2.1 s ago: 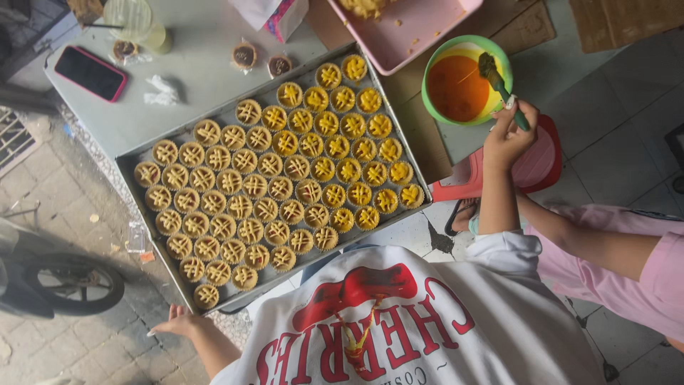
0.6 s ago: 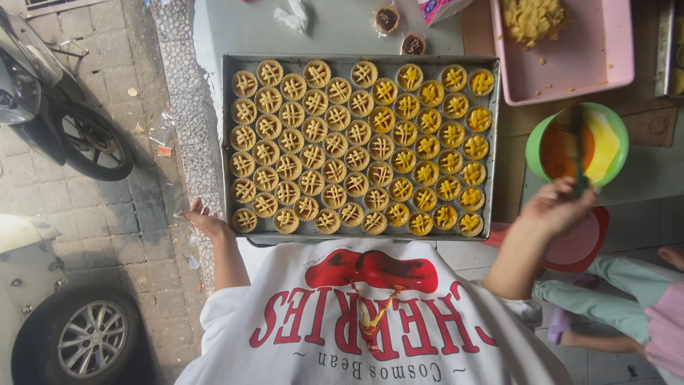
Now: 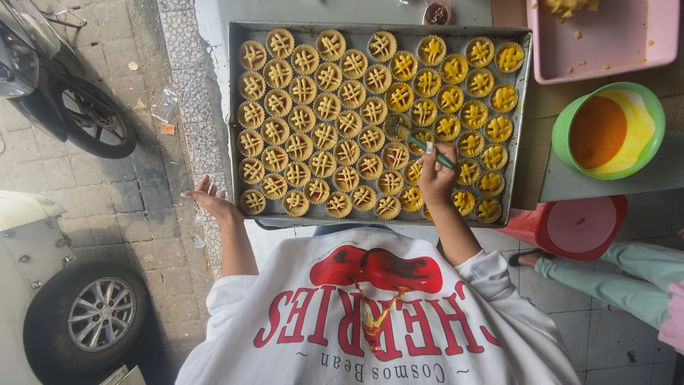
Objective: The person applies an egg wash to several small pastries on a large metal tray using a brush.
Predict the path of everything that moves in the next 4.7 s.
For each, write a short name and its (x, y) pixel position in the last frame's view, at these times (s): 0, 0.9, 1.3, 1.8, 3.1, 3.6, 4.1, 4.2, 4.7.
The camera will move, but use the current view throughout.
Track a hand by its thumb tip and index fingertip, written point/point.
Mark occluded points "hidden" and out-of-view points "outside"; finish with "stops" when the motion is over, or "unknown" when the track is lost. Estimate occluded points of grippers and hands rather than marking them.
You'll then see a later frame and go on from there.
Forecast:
green-handled pastry brush: (417, 141) (440, 146) (437, 134) (437, 129) (435, 153) (426, 150) (486, 156) (525, 161) (627, 156)
left hand: (188, 192)/(207, 176) (187, 192)/(207, 176) (187, 192)/(207, 176) (187, 192)/(207, 176) (160, 181)/(197, 166) (185, 107)/(225, 107) (146, 171)/(185, 155) (144, 183)/(182, 165) (154, 228)/(183, 204)
right hand: (431, 148)/(428, 150) (456, 153)/(453, 154) (454, 139)/(450, 141) (458, 133)/(453, 134) (452, 160)/(447, 160) (448, 156)/(443, 156) (526, 177)/(515, 174) (565, 185)/(551, 183) (633, 158)/(633, 156)

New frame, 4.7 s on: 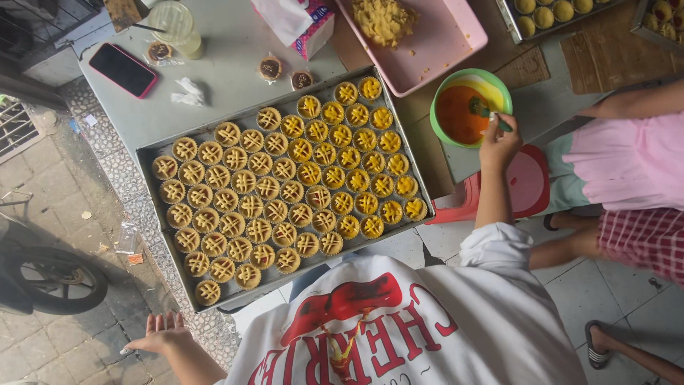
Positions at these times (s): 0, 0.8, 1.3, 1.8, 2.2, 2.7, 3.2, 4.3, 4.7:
green-handled pastry brush: (492, 115) (543, 104) (552, 102) (521, 109) (507, 112) (346, 185) (345, 194) (349, 177) (342, 180)
left hand: (124, 350)/(150, 315) (134, 352)/(156, 315) (143, 355)/(162, 320) (146, 349)/(165, 313) (138, 351)/(160, 319) (163, 345)/(181, 313) (154, 357)/(173, 324) (150, 355)/(169, 322) (150, 352)/(171, 320)
right hand: (495, 115)/(495, 113) (556, 114)/(554, 112) (570, 116)/(565, 119) (549, 130)/(537, 129) (528, 135)/(520, 133) (361, 174)/(362, 177) (358, 189)/(360, 191) (365, 168)/(364, 170) (355, 172)/(355, 174)

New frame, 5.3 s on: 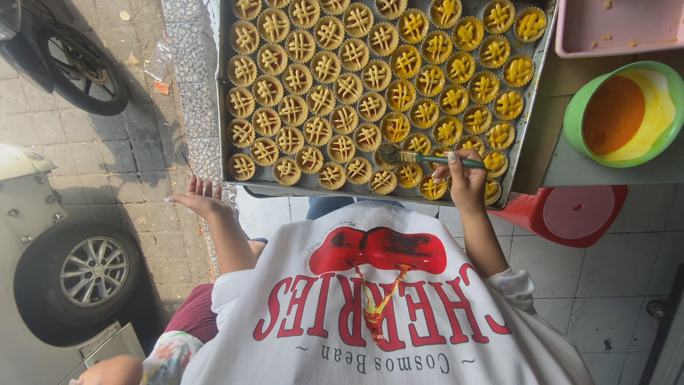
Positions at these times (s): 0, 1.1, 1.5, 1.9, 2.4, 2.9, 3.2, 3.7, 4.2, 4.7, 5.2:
green-handled pastry brush: (430, 159) (452, 151) (443, 167) (425, 188) (432, 203) (442, 201) (427, 197) (433, 207) (423, 200) (433, 207) (428, 195)
left hand: (168, 197)/(194, 176) (174, 206)/(197, 184) (176, 207)/(200, 184) (162, 191)/(189, 171) (148, 181)/(178, 164) (142, 173)/(172, 158) (141, 171)/(171, 156) (140, 170)/(170, 156) (142, 171)/(172, 155) (142, 173)/(171, 156) (155, 168)/(184, 154)
right hand: (452, 156)/(446, 158) (477, 147)/(470, 149) (471, 163)/(463, 165) (450, 185)/(444, 186) (457, 208)/(451, 205) (464, 210)/(459, 206) (450, 204)/(446, 202) (451, 211)/(447, 210) (443, 207)/(439, 204) (449, 211)/(447, 209) (448, 199)/(445, 200)

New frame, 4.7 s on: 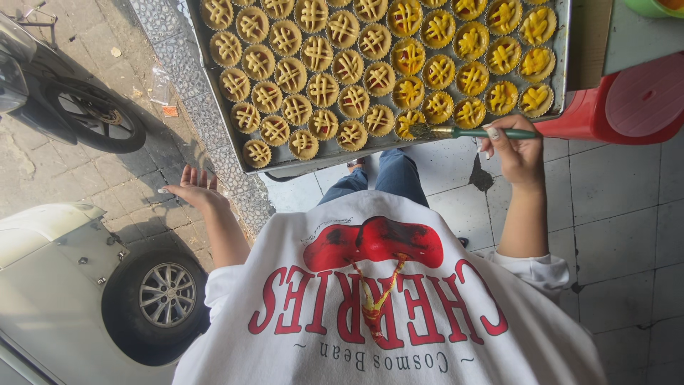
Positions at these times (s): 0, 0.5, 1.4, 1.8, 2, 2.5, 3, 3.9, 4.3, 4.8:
green-handled pastry brush: (471, 133) (463, 120) outside outside outside outside outside outside outside outside
left hand: (163, 187)/(187, 165) (173, 179)/(197, 158) (222, 177)/(227, 157) (228, 184)/(240, 169) (233, 189)/(239, 182) (216, 213)/(223, 198) (169, 199)/(180, 185) (152, 151)/(171, 143) (147, 147)/(167, 138) (146, 150)/(165, 142)
right hand: (493, 130)/(489, 130) (488, 117)/(484, 120) outside outside outside outside outside outside outside outside

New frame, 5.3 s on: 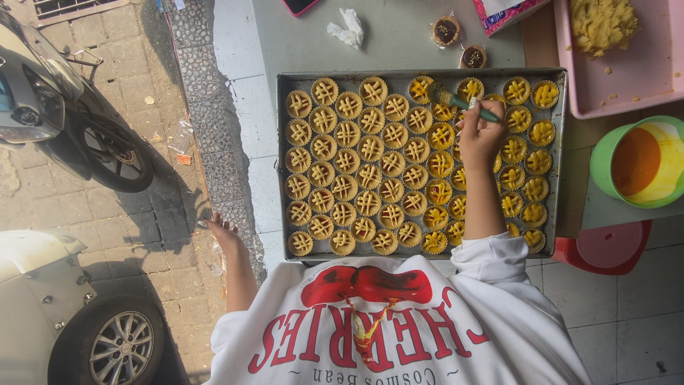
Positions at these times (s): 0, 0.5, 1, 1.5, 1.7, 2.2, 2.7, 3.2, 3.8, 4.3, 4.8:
green-handled pastry brush: (463, 104) (461, 100) (476, 115) (456, 133) (452, 138) (465, 142) (466, 144) (470, 140) (465, 133) (464, 136) (450, 139)
right hand: (474, 106)/(472, 107) (471, 102)/(469, 103) (494, 120)/(491, 121) (483, 138)/(477, 137) (478, 141)/(473, 141) (491, 146)/(486, 146) (488, 150)/(484, 150) (488, 146)/(485, 147) (478, 137)/(476, 138) (472, 139)/(470, 140) (460, 141)/(458, 143)

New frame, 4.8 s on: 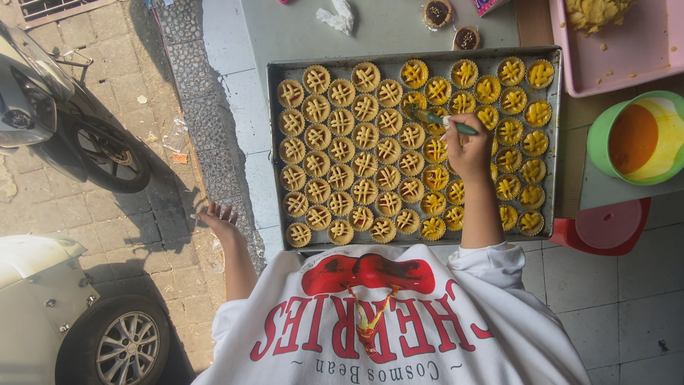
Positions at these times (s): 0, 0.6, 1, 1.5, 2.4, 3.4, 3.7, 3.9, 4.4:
green-handled pastry brush: (440, 120) (498, 106) outside (665, 169) outside (450, 143) (448, 145) (447, 147) (456, 157)
left hand: (195, 213)/(209, 200) (195, 215)/(210, 203) (195, 231)/(205, 210) (249, 268)/(249, 237) (270, 303)/(262, 271) (195, 257)/(201, 238) (189, 242)/(197, 224) (187, 235)/(193, 218) (186, 235)/(194, 217)
right hand: (451, 121)/(448, 123) (532, 114)/(522, 115) outside outside/(679, 178) outside (476, 145)/(471, 144) (472, 149)/(467, 148) (471, 151)/(467, 150) (481, 160)/(476, 159)

